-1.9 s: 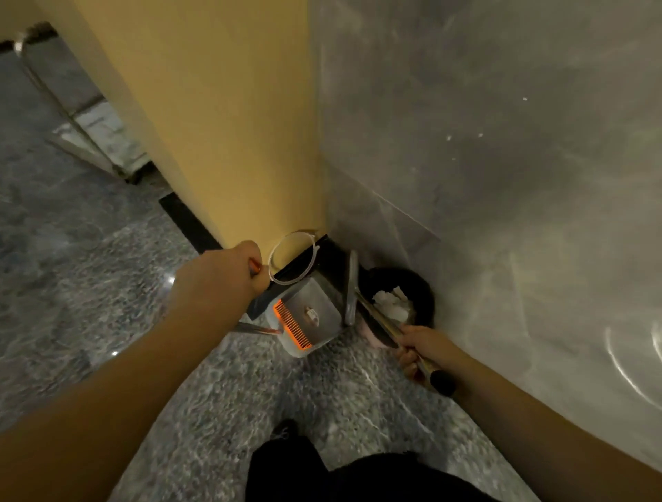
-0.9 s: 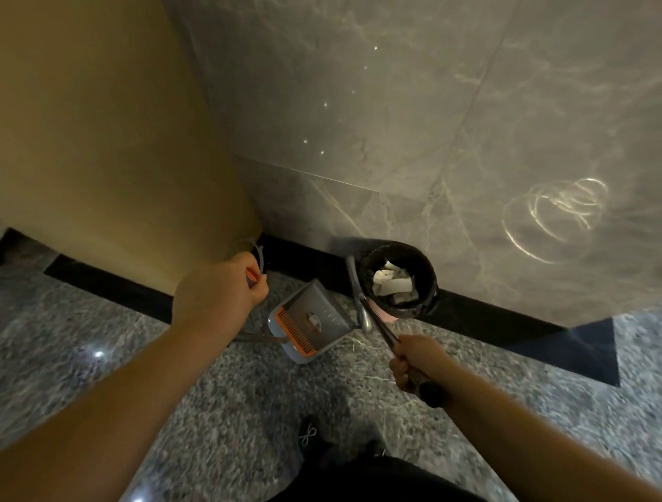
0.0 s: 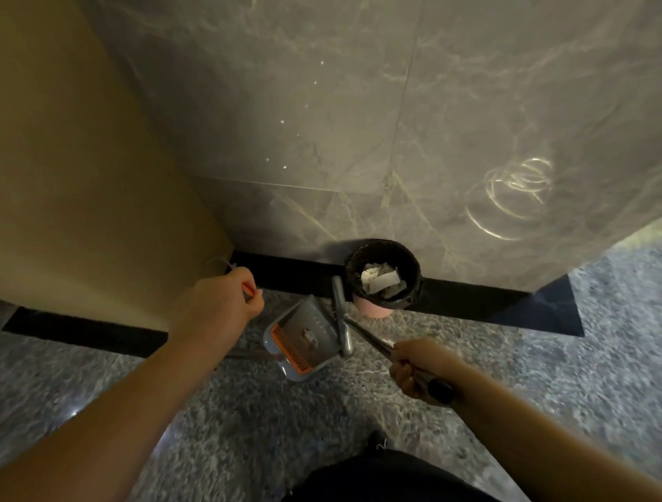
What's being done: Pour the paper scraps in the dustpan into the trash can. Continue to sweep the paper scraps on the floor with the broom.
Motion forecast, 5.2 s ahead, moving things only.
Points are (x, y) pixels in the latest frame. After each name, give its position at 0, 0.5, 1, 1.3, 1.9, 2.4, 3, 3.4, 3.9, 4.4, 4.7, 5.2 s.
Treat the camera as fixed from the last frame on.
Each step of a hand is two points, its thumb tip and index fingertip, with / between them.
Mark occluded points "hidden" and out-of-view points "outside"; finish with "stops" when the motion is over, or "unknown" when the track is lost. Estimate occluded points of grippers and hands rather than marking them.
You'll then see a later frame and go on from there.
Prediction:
gray dustpan with orange comb: (305, 337) (273, 414) outside outside hidden hidden hidden hidden hidden hidden hidden hidden
gray broom with metal handle: (355, 326) (341, 417) outside outside outside hidden hidden hidden hidden hidden hidden hidden
left hand: (261, 287)/(251, 290) (259, 355)/(246, 355) (402, 496)/(391, 499) outside unknown
right hand: (393, 361)/(390, 359) (367, 478)/(368, 482) outside outside outside unknown

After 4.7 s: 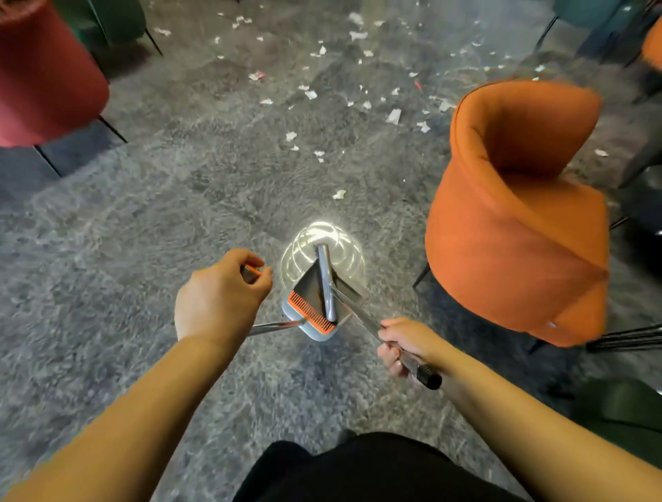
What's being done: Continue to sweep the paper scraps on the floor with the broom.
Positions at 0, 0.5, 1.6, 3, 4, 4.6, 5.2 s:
gray dustpan with orange comb: (318, 301) (328, 143) (317, 77) (278, 53) (268, 36) (253, 35) (248, 37)
gray broom with metal handle: (343, 299) (351, 174) (361, 101) (323, 72) (299, 53) (285, 61) (269, 65)
left hand: (266, 268)/(258, 269) (302, 114)/(295, 116) (303, 53)/(299, 53) (259, 34)/(254, 36) (250, 18)/(246, 18) (241, 19)/(237, 18) (237, 20)/(234, 21)
right hand: (381, 334)/(374, 326) (375, 198)/(372, 198) (373, 111)/(371, 107) (333, 78)/(335, 85) (311, 66)/(309, 57) (300, 65)/(298, 69) (286, 69)/(283, 71)

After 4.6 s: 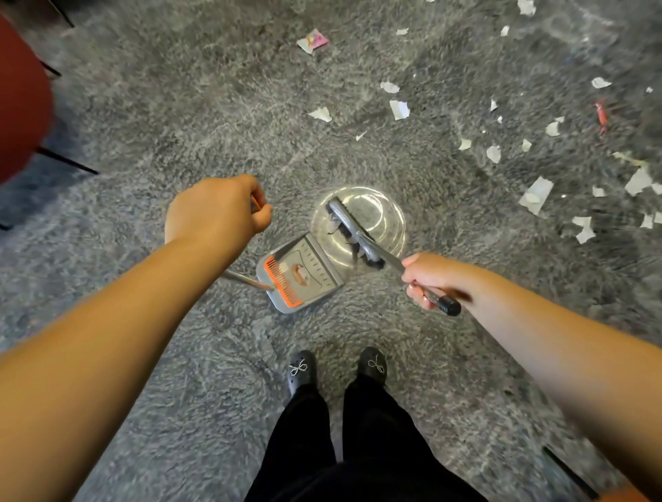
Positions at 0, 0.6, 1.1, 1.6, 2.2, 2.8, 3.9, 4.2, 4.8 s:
gray dustpan with orange comb: (299, 274) (282, 284) (301, 305) (520, 346) outside outside outside outside outside
gray broom with metal handle: (372, 245) (332, 281) (391, 296) (558, 338) outside outside outside outside outside
left hand: (269, 204)/(257, 206) (257, 214)/(246, 218) (282, 234)/(275, 237) (519, 252)/(527, 264) outside outside outside outside outside
right hand: (410, 282)/(400, 278) (371, 324)/(363, 307) (423, 368)/(419, 356) (567, 423)/(568, 393) outside outside outside outside outside

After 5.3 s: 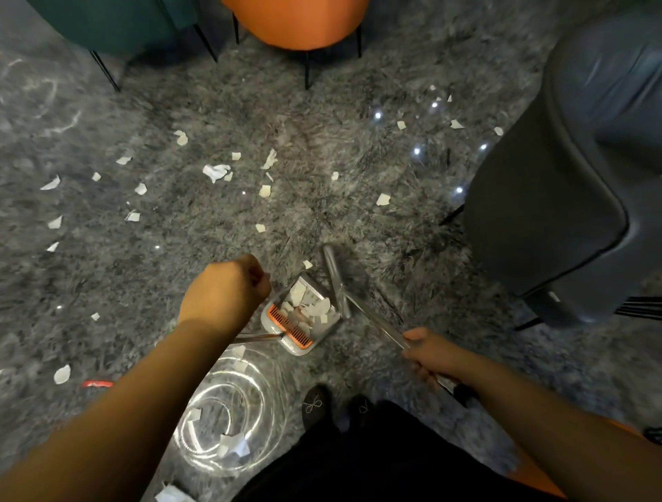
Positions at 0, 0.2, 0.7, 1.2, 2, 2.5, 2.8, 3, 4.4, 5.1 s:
gray dustpan with orange comb: (301, 314) (315, 263) (382, 144) (407, 107) (390, 119) (382, 120) (401, 78) (421, 46) outside outside
gray broom with metal handle: (356, 301) (372, 255) (435, 146) (442, 120) (405, 146) (389, 140) (416, 100) (445, 66) outside outside
left hand: (267, 276)/(259, 279) (273, 237)/(266, 241) (352, 122)/(347, 123) (390, 77)/(385, 78) (369, 85)/(364, 86) (360, 88)/(356, 89) (374, 48)/(368, 50) (395, 15)/(388, 18) outside outside
right hand: (404, 353)/(398, 352) (412, 310)/(404, 307) (468, 182)/(459, 183) (471, 144)/(464, 144) (444, 167)/(442, 172) (438, 157)/(433, 170) (454, 130)/(449, 135) (470, 100)/(472, 99) (533, 3)/outside (555, 13)/(553, 6)

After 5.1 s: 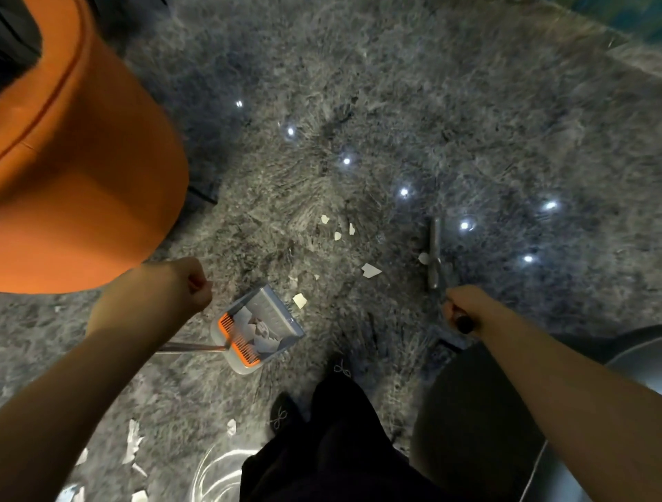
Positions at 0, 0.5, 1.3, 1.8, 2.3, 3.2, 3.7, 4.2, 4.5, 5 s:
gray dustpan with orange comb: (258, 329) (251, 340) (217, 356) (200, 335) (185, 332) (150, 366) (140, 376) (129, 393) (105, 410) (1, 477)
gray broom with metal handle: (440, 265) (384, 287) (314, 293) (333, 228) (308, 259) (210, 346) (248, 321) (236, 329) (178, 375) (107, 382)
left hand: (208, 286)/(195, 290) (197, 303)/(186, 307) (128, 332)/(117, 340) (116, 332)/(99, 340) (114, 326)/(101, 332) (103, 326)/(90, 335) (98, 328)/(85, 337) (74, 355)/(58, 365) (60, 371)/(50, 379) outside
right hand: (455, 299)/(449, 306) (408, 331)/(409, 339) (358, 340)/(359, 351) (364, 257)/(362, 267) (358, 298)/(349, 297) (257, 379)/(251, 381) (294, 361)/(288, 373) (280, 362)/(277, 370) (233, 395)/(231, 403) (188, 380)/(180, 387)

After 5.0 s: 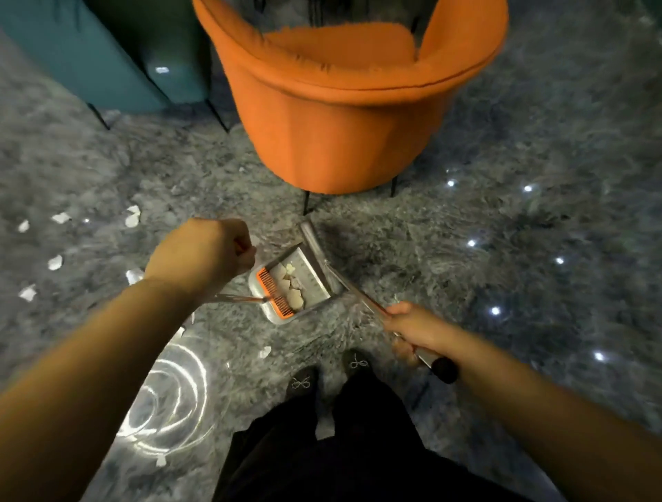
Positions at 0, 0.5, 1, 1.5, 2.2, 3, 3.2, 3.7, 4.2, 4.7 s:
gray dustpan with orange comb: (290, 283) (224, 392) outside outside (65, 494) (15, 427) (15, 432) (28, 447) (33, 478) outside
gray broom with metal handle: (337, 274) (283, 310) (257, 358) (215, 435) (161, 316) (84, 282) (82, 289) (110, 325) (115, 399) (98, 414)
crumpled white paper: (134, 276) (134, 276) (134, 276) (134, 276) (134, 276) (134, 276) (138, 300) (162, 331) hidden hidden
left hand: (252, 251)/(243, 254) (137, 394)/(129, 404) outside outside outside outside outside outside outside outside
right hand: (384, 323)/(381, 324) (341, 318)/(334, 315) (305, 355)/(300, 350) (281, 404)/(276, 392) (210, 308)/(209, 297) (127, 263)/(133, 262) (130, 270)/(131, 268) (167, 307)/(165, 303) (165, 361)/(164, 356) (155, 370)/(156, 365)

